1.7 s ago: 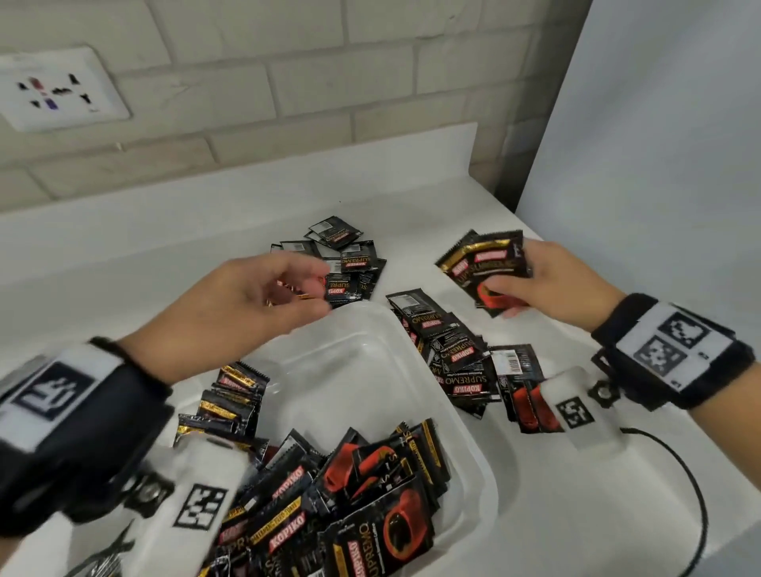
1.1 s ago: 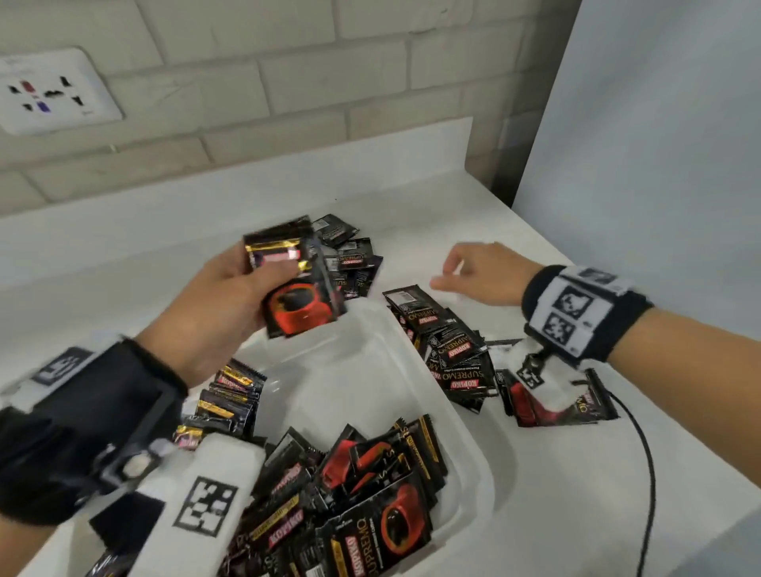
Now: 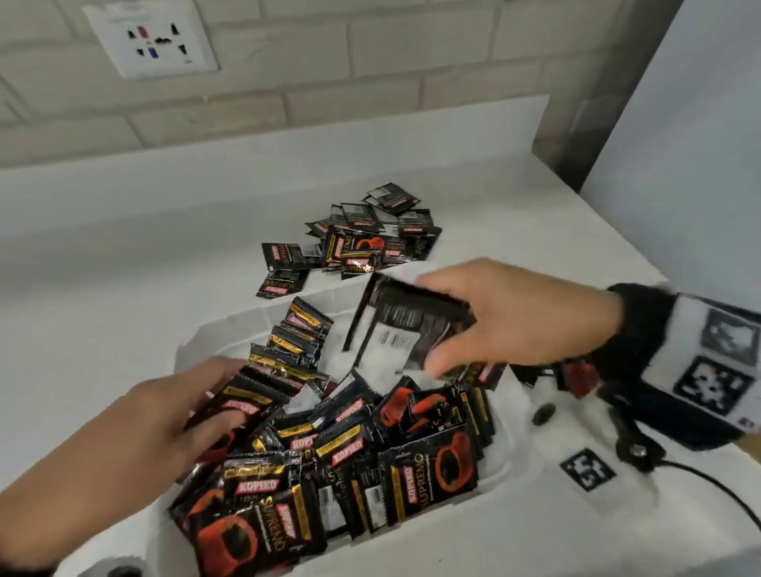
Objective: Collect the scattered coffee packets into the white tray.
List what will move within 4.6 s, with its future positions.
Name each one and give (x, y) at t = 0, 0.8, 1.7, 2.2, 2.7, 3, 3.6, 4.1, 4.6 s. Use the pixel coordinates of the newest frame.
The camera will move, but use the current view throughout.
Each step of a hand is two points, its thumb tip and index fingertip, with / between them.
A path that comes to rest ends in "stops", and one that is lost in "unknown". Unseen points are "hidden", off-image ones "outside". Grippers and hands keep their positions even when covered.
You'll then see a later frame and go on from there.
small stack of black coffee packets: (232, 410) (272, 406) (272, 406) (272, 406) (272, 406) (272, 406) (272, 406) hidden hidden
bunch of black coffee packets: (410, 327) (316, 500) stops
bunch of black and red coffee packets: (573, 378) hidden (608, 348) (597, 341) (527, 342) (523, 336) (534, 243) (336, 403) (302, 434)
left hand: (260, 415)/(266, 377) (206, 393)/(218, 346) (259, 381)/(279, 344) (246, 393)/(271, 346) (223, 444)/(257, 371) (304, 374)/(332, 329) (344, 369)/(359, 290) (260, 432)/(292, 393) (220, 431)/(269, 413)
right hand: (416, 368)/(404, 332) (380, 350)/(337, 312) (572, 374)/(573, 350) (586, 373)/(558, 305) (499, 366)/(501, 296) (500, 365)/(506, 306) (512, 265)/(518, 220) (341, 420)/(333, 393) (313, 465)/(293, 397)

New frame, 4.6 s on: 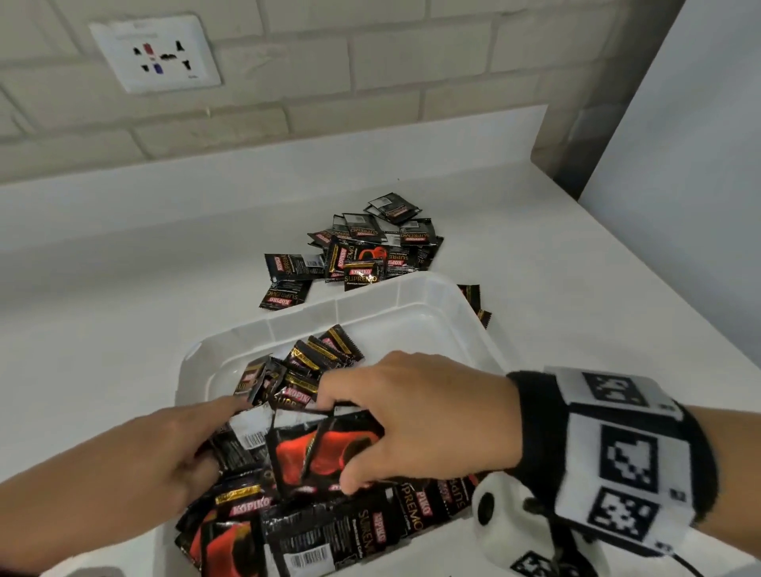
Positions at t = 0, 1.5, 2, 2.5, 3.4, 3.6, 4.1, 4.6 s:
white plastic tray: (345, 422) (345, 422) (362, 428) (364, 426) (376, 414) (379, 414) (386, 394) (404, 308)
bunch of black and red coffee packets: (312, 450) (359, 469) (359, 475) (345, 488) hidden hidden hidden hidden
left hand: (226, 445)/(276, 427) (214, 413)/(187, 328) (215, 425)/(207, 346) (218, 414)/(200, 324) (266, 355)/(301, 335) (259, 364)/(301, 338) (268, 345)/(307, 326) (256, 280)/(274, 263)
right hand: (323, 480)/(301, 411) (467, 540)/(405, 459) (416, 464)/(392, 469) (370, 482)/(358, 494) (490, 347)/(457, 312) (490, 340)/(465, 311) (464, 301)/(445, 269) (424, 237)/(416, 210)

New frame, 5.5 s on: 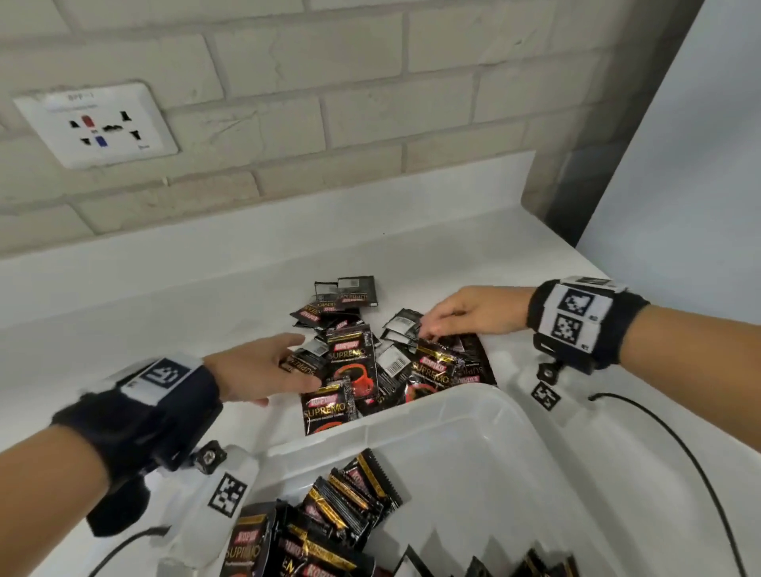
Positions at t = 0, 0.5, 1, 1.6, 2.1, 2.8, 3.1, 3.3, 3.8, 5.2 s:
white plastic tray: (414, 509) (414, 509) (408, 481) (394, 528) (368, 532) stops
bunch of black coffee packets: (339, 302) (337, 304) (358, 311) (496, 326) (569, 387) (525, 369) (596, 322) (471, 345) (219, 522) (219, 522)
bunch of black and red coffee packets: hidden hidden hidden (499, 383) (557, 455) (557, 455) (557, 455) (557, 455) (557, 455) (523, 406)
black coffee packet with red cup: (352, 360) (352, 360) (370, 363) (421, 351) stops
left hand: (321, 378)/(306, 332) (314, 404)/(292, 337) (342, 449)/(367, 432) (322, 442)/(364, 425) (286, 439)/(332, 409) (289, 413)/(327, 382) (245, 410)/(273, 377) (164, 540)/(244, 403) outside/(173, 466) (312, 397)/(286, 384)
right hand: (426, 331)/(414, 337) (343, 335)/(312, 286) (359, 355)/(324, 317) (463, 356)/(453, 311) (537, 353)/(518, 330) (571, 386)/(534, 354) (593, 335)/(566, 305) (481, 398)/(445, 380) outside/(115, 553) (504, 429)/(478, 348)

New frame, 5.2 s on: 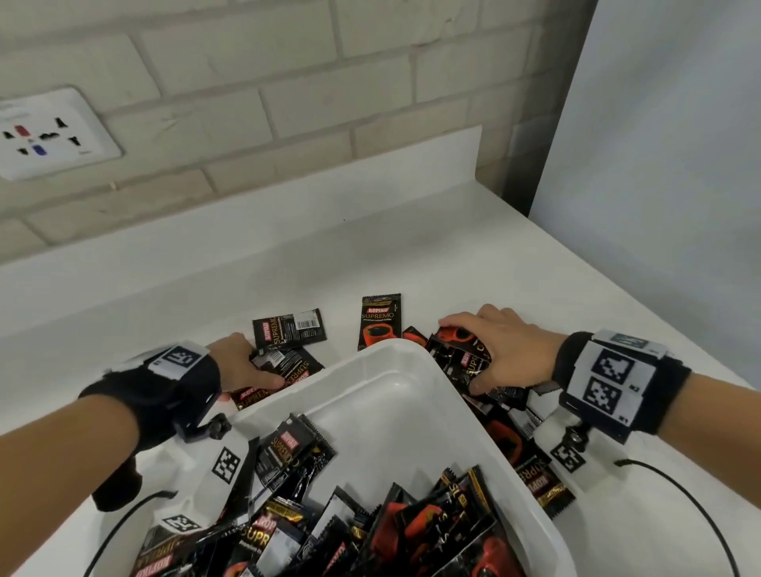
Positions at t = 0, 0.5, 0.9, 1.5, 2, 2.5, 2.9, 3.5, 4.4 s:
bunch of black coffee packets: (281, 360) (259, 372) (234, 362) (294, 350) (289, 330) (275, 367) (274, 366) (163, 431) (211, 555)
left hand: (282, 380)/(257, 371) (247, 378)/(224, 379) (228, 336)/(204, 343) (313, 332)/(291, 325) (300, 311)/(293, 298) (297, 368)/(288, 345) (295, 370)/(291, 351) (181, 431)/(226, 317) outside/(251, 450)
right hand: (461, 387)/(434, 317) (457, 353)/(450, 318) (464, 330)/(450, 293) (457, 360)/(434, 309) (462, 358)/(438, 303) (469, 356)/(443, 299) (476, 356)/(451, 299) (476, 375)/(442, 311) (487, 419)/(454, 335)

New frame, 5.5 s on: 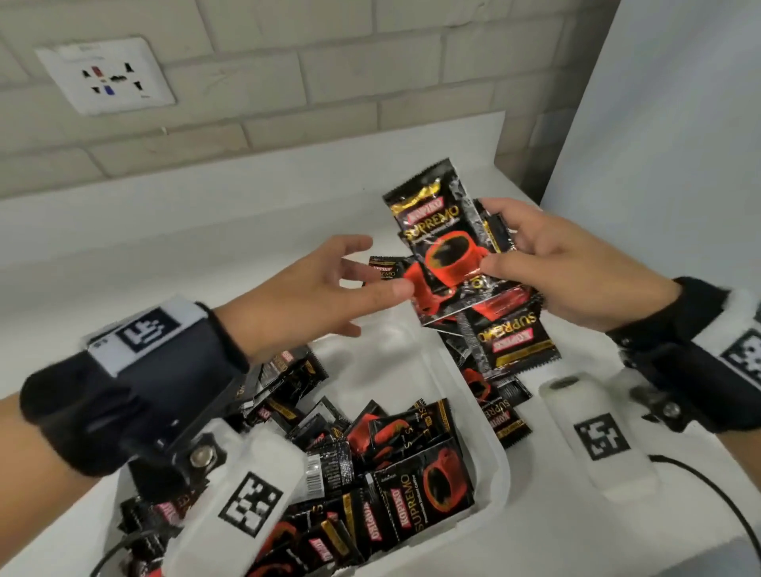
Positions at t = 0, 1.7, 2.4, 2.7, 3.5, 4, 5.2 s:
bunch of black and red coffee packets: (466, 264) (186, 427) hidden hidden (168, 439) stops
left hand: (426, 283)/(386, 235) (129, 475)/(172, 345) unknown
right hand: (466, 261)/(450, 210) (228, 387)/(209, 353) (474, 333)/(467, 329) unknown

